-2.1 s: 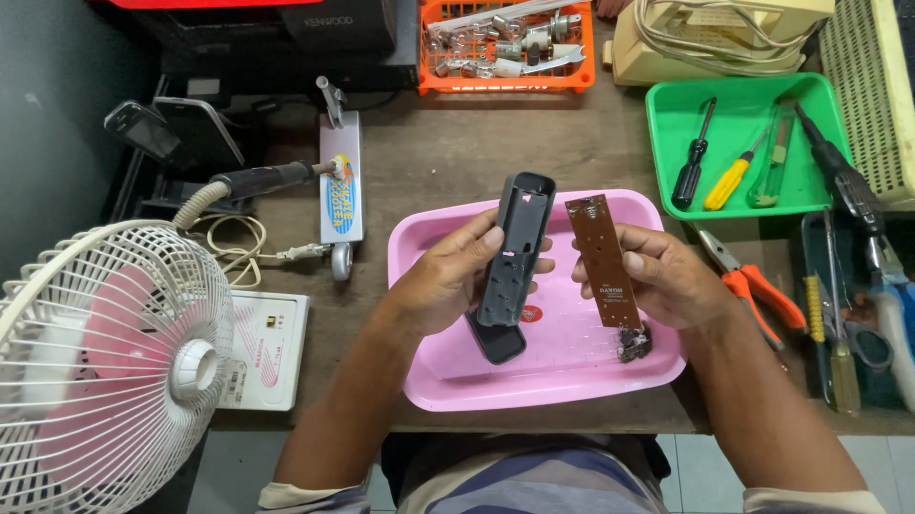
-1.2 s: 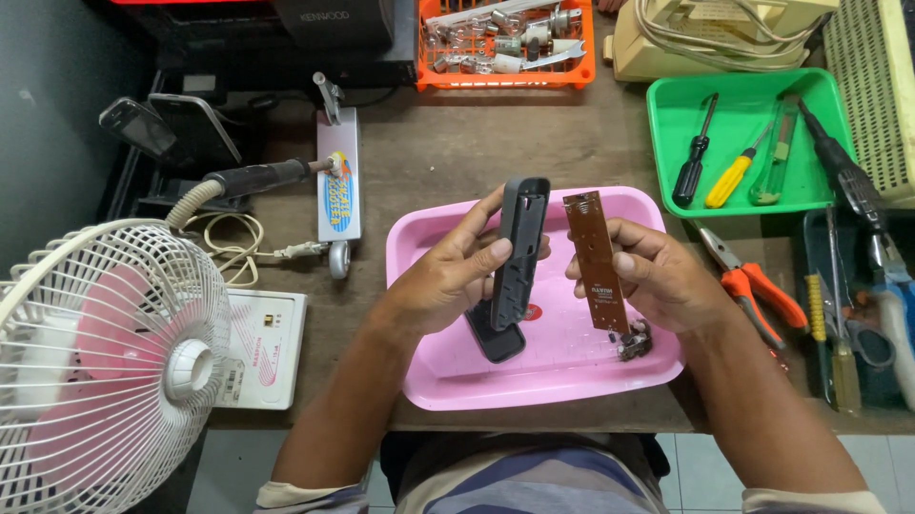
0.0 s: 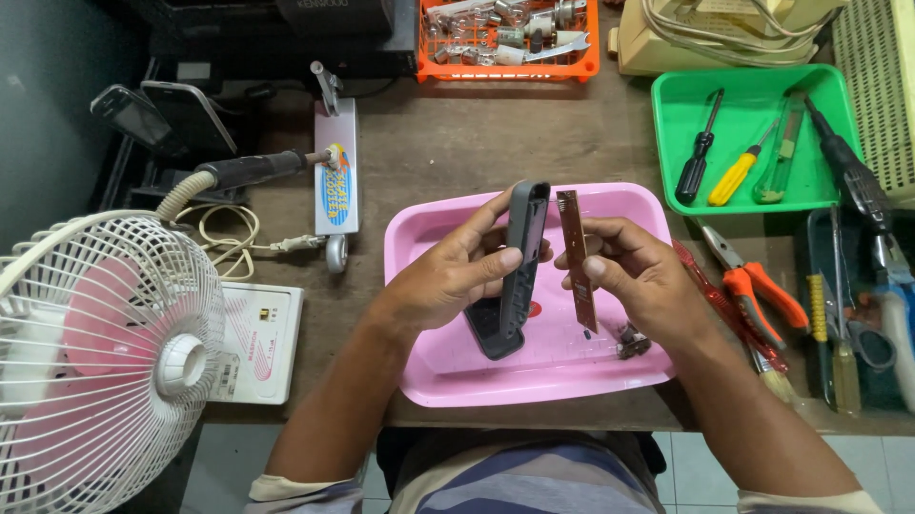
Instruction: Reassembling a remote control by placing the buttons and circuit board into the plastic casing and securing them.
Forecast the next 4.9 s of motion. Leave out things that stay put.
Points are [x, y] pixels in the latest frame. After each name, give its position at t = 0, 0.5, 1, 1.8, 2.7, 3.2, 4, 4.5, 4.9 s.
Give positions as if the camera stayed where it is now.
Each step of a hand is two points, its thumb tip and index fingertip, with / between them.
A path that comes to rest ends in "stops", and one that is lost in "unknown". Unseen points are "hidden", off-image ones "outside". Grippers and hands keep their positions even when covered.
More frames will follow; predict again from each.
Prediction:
brown and green circuit board: [576, 261] [573, 263] [562, 266] [554, 269] [554, 266] [553, 269] [565, 264] [560, 266] [553, 279]
left hand: [522, 255]/[529, 182] [523, 263]/[534, 193] [523, 263]/[530, 187] [534, 282]/[538, 185] [529, 297]/[544, 204] [532, 299]/[543, 202] [543, 302]/[551, 206] [542, 298]/[548, 205] [540, 292]/[545, 204]
right hand: [585, 260]/[569, 217] [584, 263]/[567, 222] [566, 272]/[559, 226] [552, 288]/[564, 230] [549, 296]/[570, 241] [549, 294]/[571, 239] [553, 299]/[580, 227] [552, 299]/[576, 226] [551, 301]/[571, 225]

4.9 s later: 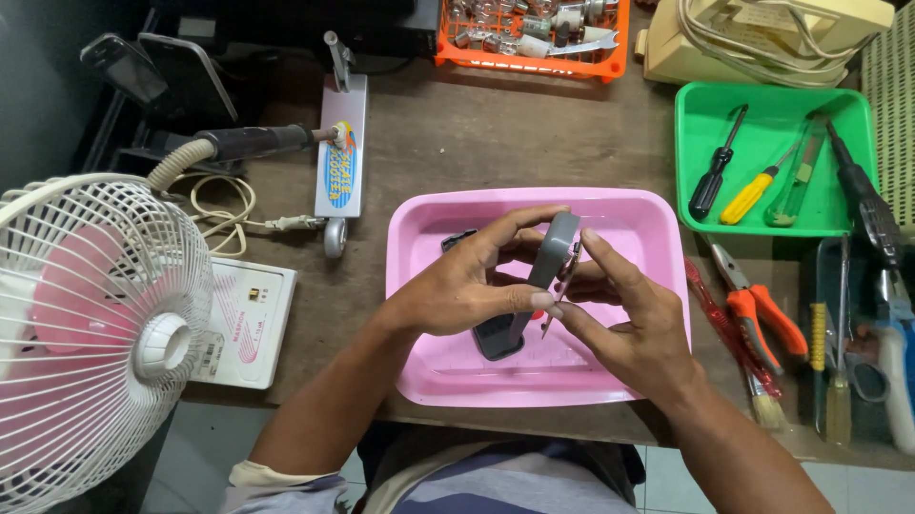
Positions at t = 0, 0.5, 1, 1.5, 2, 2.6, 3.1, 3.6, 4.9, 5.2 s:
gray remote control back casing: [545, 268] [544, 268] [541, 270] [538, 278] [542, 280] [550, 282] [543, 291] [558, 311] [580, 316] [610, 314]
brown and green circuit board: [562, 286] [560, 287] [560, 293] [554, 288] [553, 285] [577, 270] hidden hidden hidden [587, 315]
left hand: [551, 300]/[564, 207] [550, 299]/[563, 208] [545, 297]/[560, 209] [552, 291]/[559, 206] [557, 294]/[560, 208] [568, 303]/[556, 208] [564, 295]/[535, 215] [541, 252]/[551, 245] [545, 267]/[559, 233] [547, 274]/[559, 237]
right hand: [557, 308]/[588, 232] [555, 308]/[581, 233] [556, 312]/[575, 231] [553, 302]/[574, 222] [552, 304]/[571, 228] [568, 296]/[570, 224] [573, 283]/[556, 236] [585, 269]/[558, 242] [590, 266]/[566, 246] [591, 267]/[573, 253]

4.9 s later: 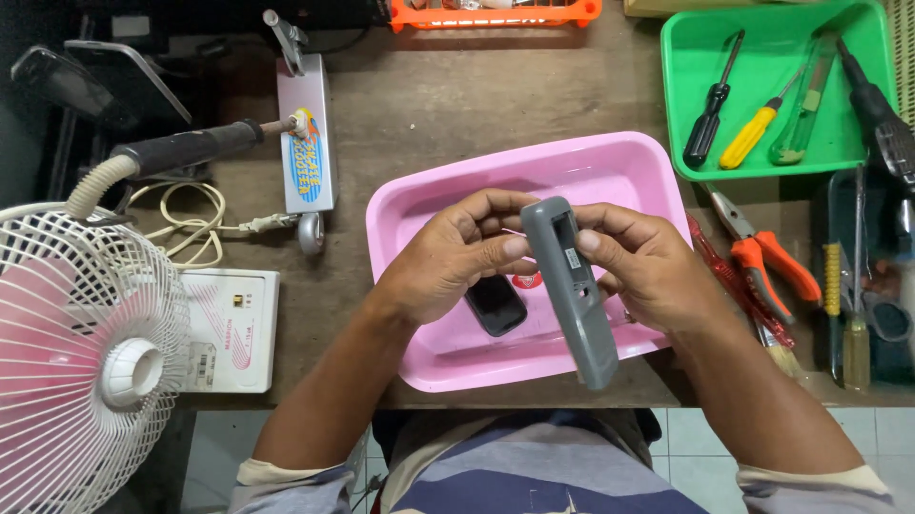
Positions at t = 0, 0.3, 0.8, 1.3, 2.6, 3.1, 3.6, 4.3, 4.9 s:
gray remote control back casing: [572, 290] [604, 285] [581, 285] [551, 252] [496, 207] [497, 218] [502, 223] [501, 237] [502, 243]
brown and green circuit board: hidden [578, 288] hidden hidden [479, 234] [487, 257] [496, 282] [492, 288] [487, 293]
left hand: [527, 243]/[541, 204] [531, 250]/[542, 208] [538, 253]/[543, 206] [500, 215]/[509, 183] [440, 182]/[464, 168] [448, 184]/[475, 166] [450, 185]/[479, 165] [443, 194]/[468, 178] [443, 197]/[466, 177]
right hand: [578, 235]/[552, 216] [579, 237]/[560, 223] [578, 231]/[576, 207] [544, 294]/[562, 179] [484, 305]/[498, 163] [473, 340]/[493, 178] [484, 359]/[501, 190] [481, 374]/[503, 203] [479, 386]/[502, 209]

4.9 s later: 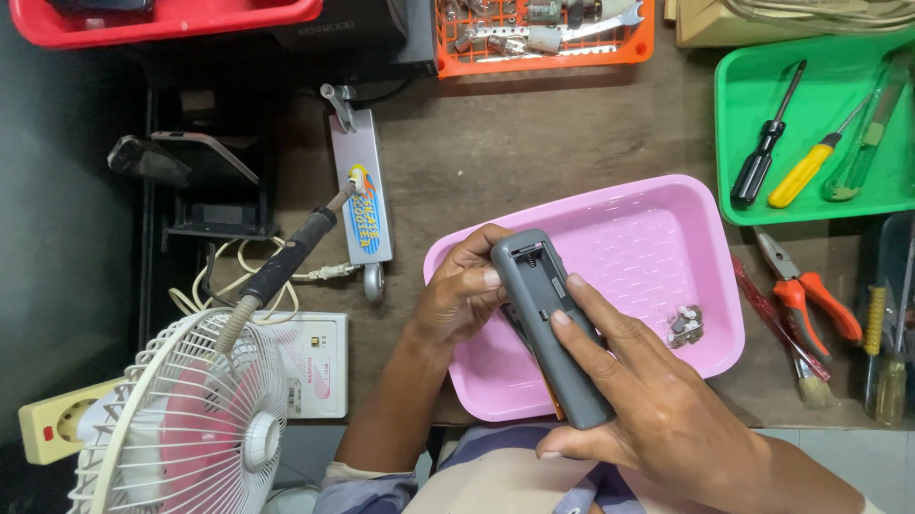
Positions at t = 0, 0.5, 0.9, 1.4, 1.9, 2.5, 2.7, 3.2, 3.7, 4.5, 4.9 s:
gray remote control back casing: [556, 328] [553, 329] [551, 329] [549, 330] [547, 314] [537, 277] [529, 270] [572, 313] [609, 367] [600, 373] [598, 366]
brown and green circuit board: [545, 376] [544, 380] hidden hidden hidden hidden hidden hidden [609, 319] [604, 325] [602, 327]
left hand: [500, 276]/[518, 250] [498, 275]/[518, 249] [496, 275]/[518, 249] [499, 280]/[515, 246] [502, 269]/[518, 237] [493, 247]/[503, 230] [500, 243]/[504, 223] [561, 325]/[565, 275] [589, 373]/[606, 352] [581, 385]/[598, 352] [582, 382]/[596, 345]
right hand: [540, 456]/[561, 319] [536, 456]/[558, 320] [534, 452]/[556, 322] [532, 453]/[555, 324] [527, 423]/[552, 313] [531, 345]/[531, 287] [522, 351]/[525, 293] [597, 367]/[618, 272] [632, 383]/[637, 340] [624, 384]/[625, 354] [628, 378]/[622, 356]

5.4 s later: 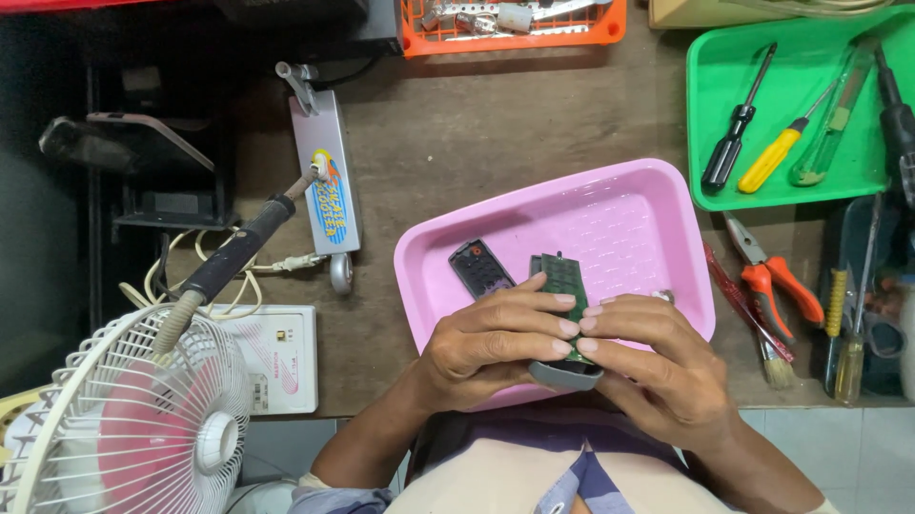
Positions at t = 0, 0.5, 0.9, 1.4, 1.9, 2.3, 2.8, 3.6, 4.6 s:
gray remote control back casing: [565, 360] [563, 361] [565, 354] [550, 355] [543, 294] [543, 284] [559, 280] [579, 296] [533, 341]
brown and green circuit board: [566, 307] [555, 309] [561, 316] [566, 330] hidden hidden hidden hidden [545, 334]
left hand: [546, 375]/[562, 346] [541, 381]/[551, 344] [551, 372]/[541, 332] [525, 370]/[519, 340] [516, 304]/[499, 256] [501, 262]/[501, 236] [507, 281]/[499, 240] [555, 316]/[567, 291] [508, 294]/[570, 275]
right hand: [598, 362]/[587, 344] [599, 367]/[587, 348] [599, 361]/[592, 338] [585, 356]/[593, 299] [584, 330]/[582, 300] [596, 310]/[587, 267] [642, 276]/[645, 227] [624, 269]/[604, 261] [556, 333]/[548, 301]

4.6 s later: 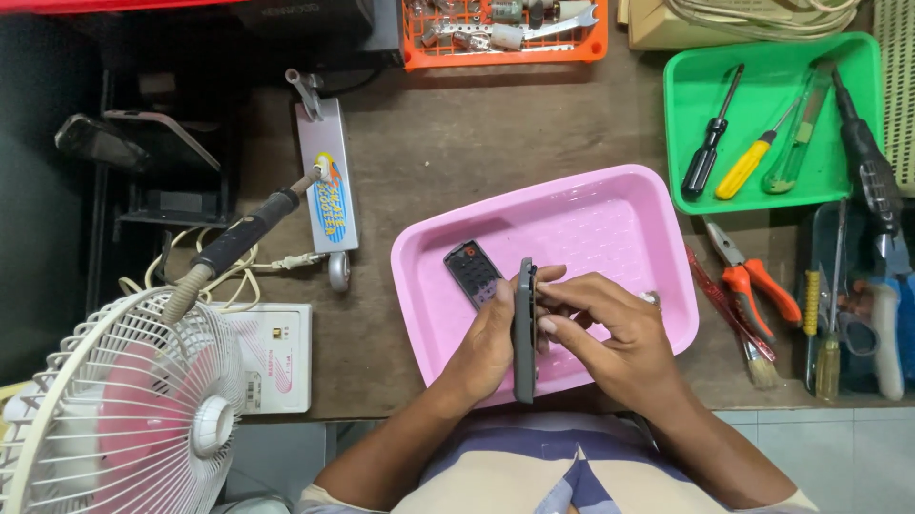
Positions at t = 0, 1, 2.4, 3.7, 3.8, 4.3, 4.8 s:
gray remote control back casing: [525, 330] [529, 337] [488, 274] [559, 290] [560, 293] [552, 309] [543, 309]
brown and green circuit board: [536, 321] [541, 320] hidden [556, 291] [559, 295] [552, 310] [545, 312]
left hand: [501, 282]/[560, 268] [542, 333]/[566, 307] [476, 271]/[473, 252] [473, 289]/[460, 261] [490, 292]/[474, 258] [521, 279]/[512, 245] [524, 294]/[517, 261]
right hand: [547, 319]/[539, 288] [546, 340]/[546, 294] [569, 286]/[560, 258] [591, 306]/[538, 269] [594, 306]/[538, 273] [586, 313]/[528, 285] [557, 314]/[529, 289]

